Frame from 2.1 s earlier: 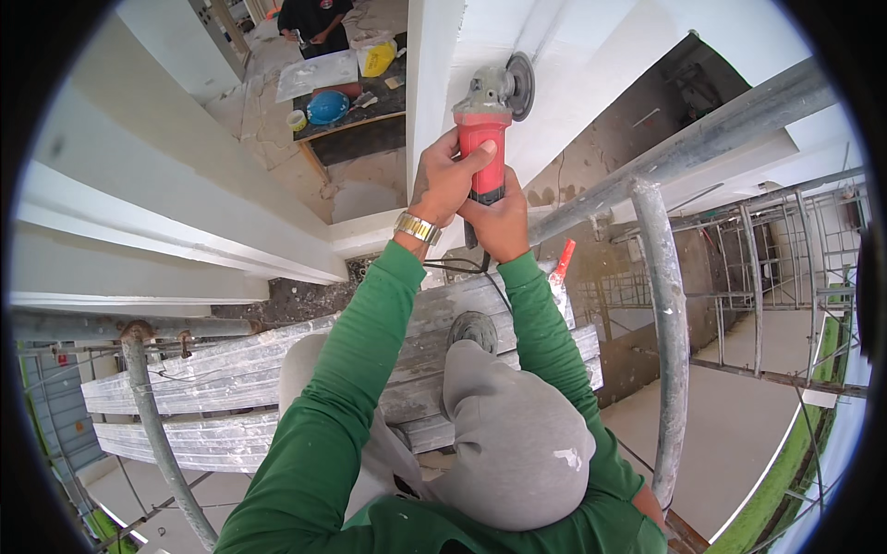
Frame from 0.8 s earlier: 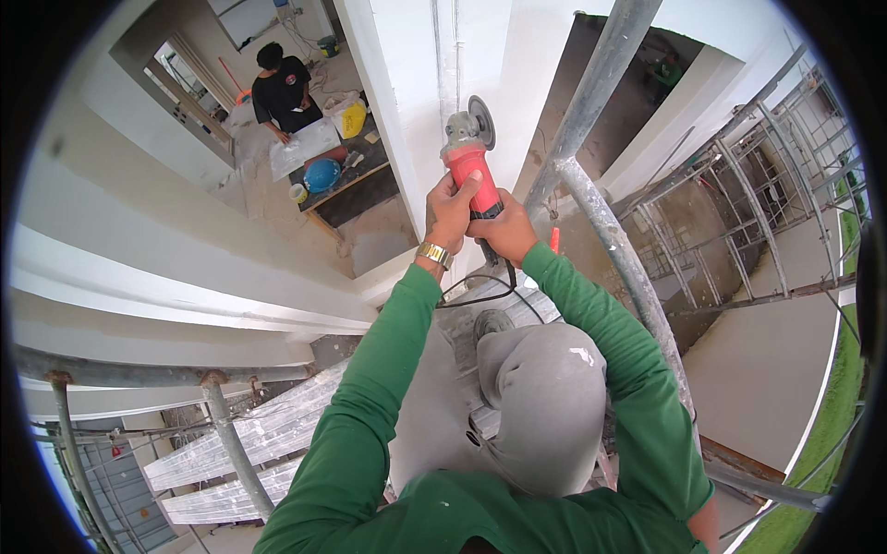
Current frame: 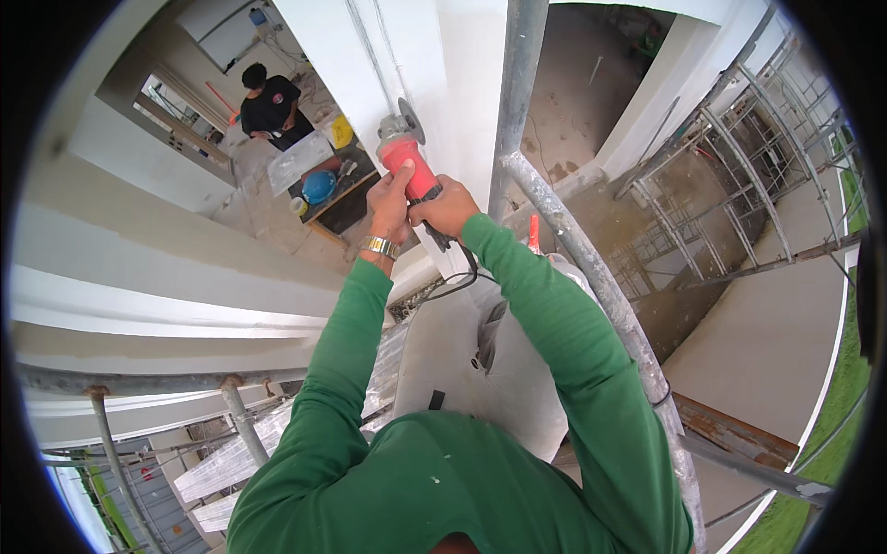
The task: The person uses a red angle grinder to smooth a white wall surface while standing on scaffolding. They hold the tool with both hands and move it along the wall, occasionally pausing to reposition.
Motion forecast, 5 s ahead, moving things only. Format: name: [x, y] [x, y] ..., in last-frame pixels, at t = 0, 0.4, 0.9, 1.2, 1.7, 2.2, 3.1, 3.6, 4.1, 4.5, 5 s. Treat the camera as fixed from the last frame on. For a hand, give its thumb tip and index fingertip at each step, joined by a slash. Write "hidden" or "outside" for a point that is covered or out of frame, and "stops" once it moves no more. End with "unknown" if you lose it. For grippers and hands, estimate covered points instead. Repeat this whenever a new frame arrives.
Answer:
red corded angle grinder: [403, 158] [404, 155] [401, 160] [401, 156] [396, 150] [395, 141] [387, 130] [384, 121] [378, 113] [388, 117] [378, 113]
left hand: [408, 160]/[416, 165] [408, 160]/[415, 164] [405, 162]/[412, 164] [405, 159]/[413, 162] [401, 154]/[407, 155] [397, 144]/[404, 146] [392, 136]/[400, 136] [387, 127]/[395, 127] [383, 119]/[389, 115] [388, 123]/[393, 117] [380, 118]/[387, 115]
right hand: [414, 215]/[427, 196] [419, 212]/[426, 191] [419, 214]/[425, 193] [417, 210]/[424, 188] [409, 208]/[420, 187] [410, 200]/[416, 175] [402, 195]/[411, 168] [398, 188]/[407, 162] [394, 179]/[403, 152] [402, 186]/[409, 153] [391, 181]/[401, 152]

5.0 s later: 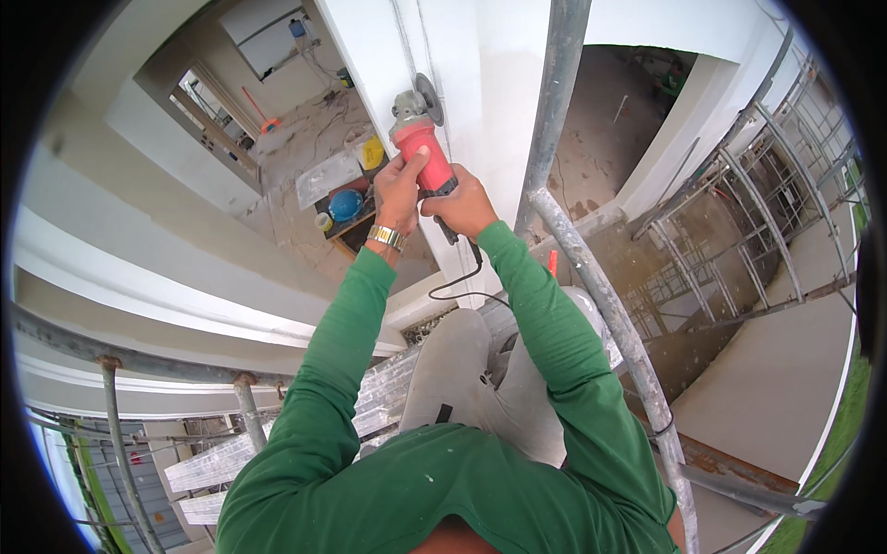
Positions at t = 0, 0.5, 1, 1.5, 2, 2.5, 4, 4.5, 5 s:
red corded angle grinder: [419, 143] [415, 136] [413, 131] [409, 122] [402, 102] [376, 118] [298, 294] [309, 289] [299, 299]
left hand: [421, 147]/[426, 146] [418, 144]/[424, 141] [415, 136]/[421, 133] [412, 127]/[417, 124] [406, 108]/[409, 105] [384, 130]/[381, 120] [300, 290]/[306, 286] [317, 288]/[324, 286] [309, 300]/[316, 297]
right hand: [425, 207]/[436, 182] [425, 202]/[436, 177] [421, 195]/[433, 167] [418, 187]/[429, 160] [411, 169]/[422, 140] [392, 187]/[403, 148] [418, 372]/[408, 372] [426, 353]/[419, 354] [463, 256]/[458, 236]

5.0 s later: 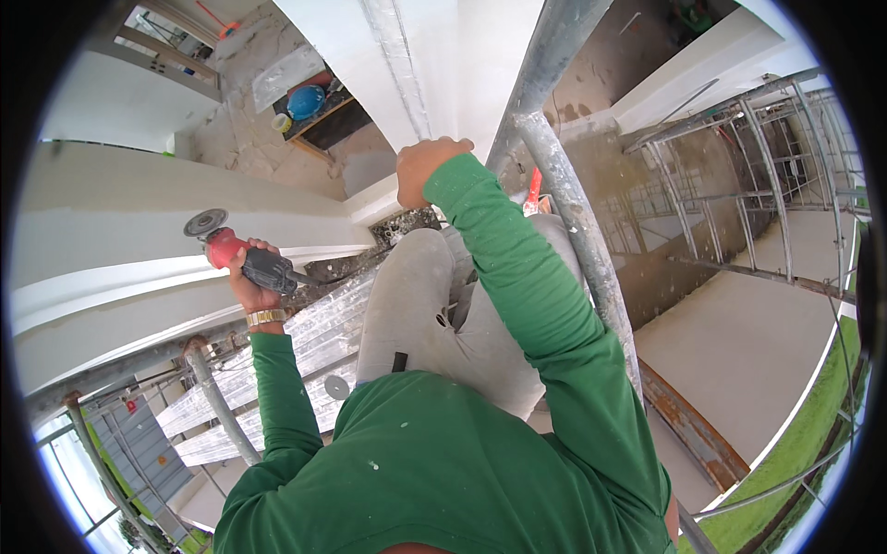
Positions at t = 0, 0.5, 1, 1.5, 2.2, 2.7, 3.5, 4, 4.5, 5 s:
red corded angle grinder: [230, 251] [229, 264] [254, 269] [350, 176] [437, 179] [436, 179] [434, 169] stops
left hand: [241, 249]/[250, 242] [245, 263]/[253, 252] [288, 281]/[281, 263] [389, 197]/[376, 183] [464, 198]/[463, 199] [462, 195]/[458, 196] [435, 166]/[437, 176] stops
right hand: [419, 188]/[415, 157] [419, 196]/[426, 173] [549, 179]/[578, 157] [515, 178]/[548, 148] [455, 230]/[466, 236] [450, 232]/[461, 218] [439, 212]/[453, 197] stops

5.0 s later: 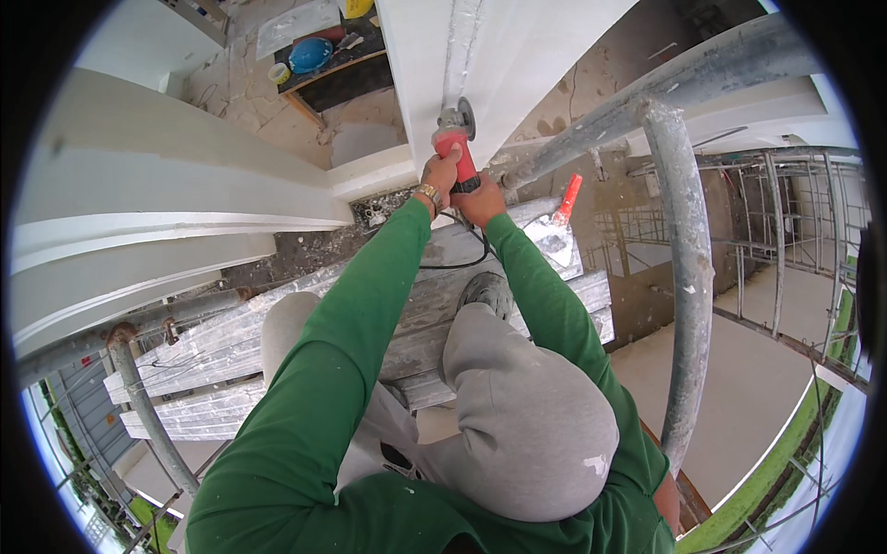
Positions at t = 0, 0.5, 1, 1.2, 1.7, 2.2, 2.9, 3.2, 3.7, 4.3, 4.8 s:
red corded angle grinder: [453, 147] [455, 145] [456, 141] [456, 141] [458, 142] [456, 139] [460, 133] [461, 127] [460, 138] [461, 131] [466, 121]
left hand: [456, 143]/[458, 156] [456, 141]/[458, 153] [458, 138]/[460, 150] [458, 137]/[460, 148] [461, 137]/[463, 149] [460, 134]/[462, 145] [464, 128]/[465, 139] [465, 123]/[467, 132] [463, 133]/[464, 144] [466, 125]/[467, 135] [469, 118]/[469, 128]
right hand: [451, 199]/[469, 183] [451, 197]/[469, 181] [452, 195]/[470, 179] [453, 195]/[472, 178] [453, 196]/[471, 180] [454, 194]/[472, 177] [456, 192]/[475, 173] [458, 188]/[477, 167] [458, 196]/[475, 177] [460, 190]/[477, 171] [462, 184]/[480, 161]

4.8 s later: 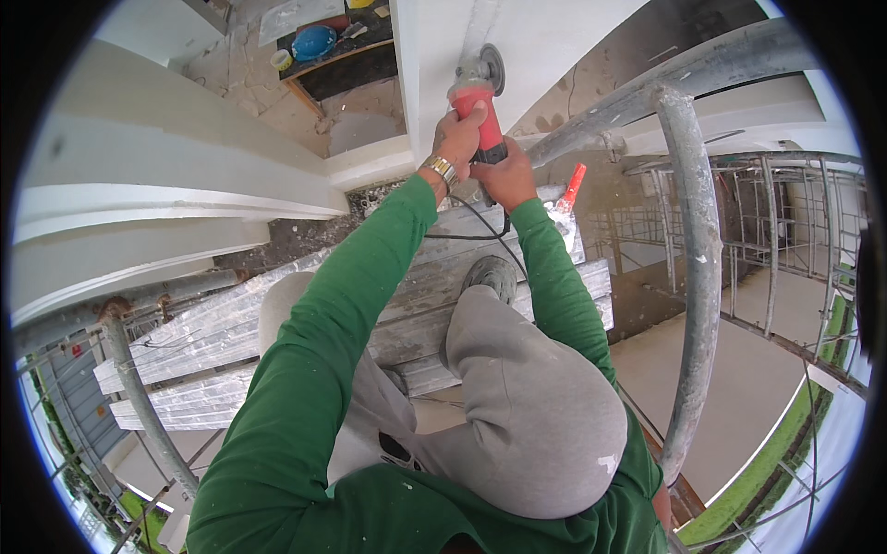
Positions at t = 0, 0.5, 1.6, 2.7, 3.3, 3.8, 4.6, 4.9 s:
red corded angle grinder: [477, 105] [482, 97] [492, 74] [454, 144] [451, 146] [457, 134] [456, 129] [461, 123]
left hand: [481, 102]/[479, 113] [488, 94]/[485, 104] [499, 72]/[497, 82] [456, 143]/[459, 148] [454, 145]/[455, 148] [459, 131]/[460, 139] [459, 127]/[461, 137] [464, 121]/[465, 131]
right hand: [471, 166]/[488, 145] [476, 162]/[493, 138] [485, 146]/[503, 119] [452, 205]/[472, 182] [447, 199]/[468, 182] [450, 179]/[469, 170] [451, 176]/[470, 168] [455, 173]/[475, 164]

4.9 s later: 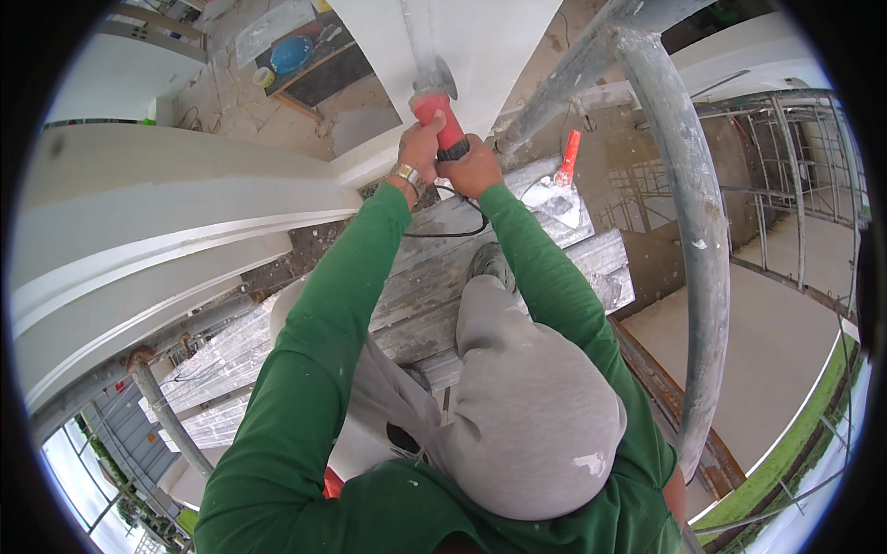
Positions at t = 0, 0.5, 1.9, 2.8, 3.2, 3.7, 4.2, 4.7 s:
red corded angle grinder: [435, 112] [433, 92] [426, 42] [423, 6] outside [295, 29] [127, 211] [154, 206]
left hand: [438, 109]/[444, 118] [439, 93]/[443, 99] [437, 40]/[439, 43] [435, 0]/[437, 3] outside [377, 46]/[376, 32] [154, 168]/[188, 146] [152, 191]/[171, 180]
right hand: [438, 165]/[459, 151] [438, 156]/[458, 134] [435, 126]/[457, 84] [430, 99]/[457, 48] [420, 85]/[450, 33] [374, 160]/[393, 36] [286, 304]/[175, 184] [287, 272]/[240, 136]

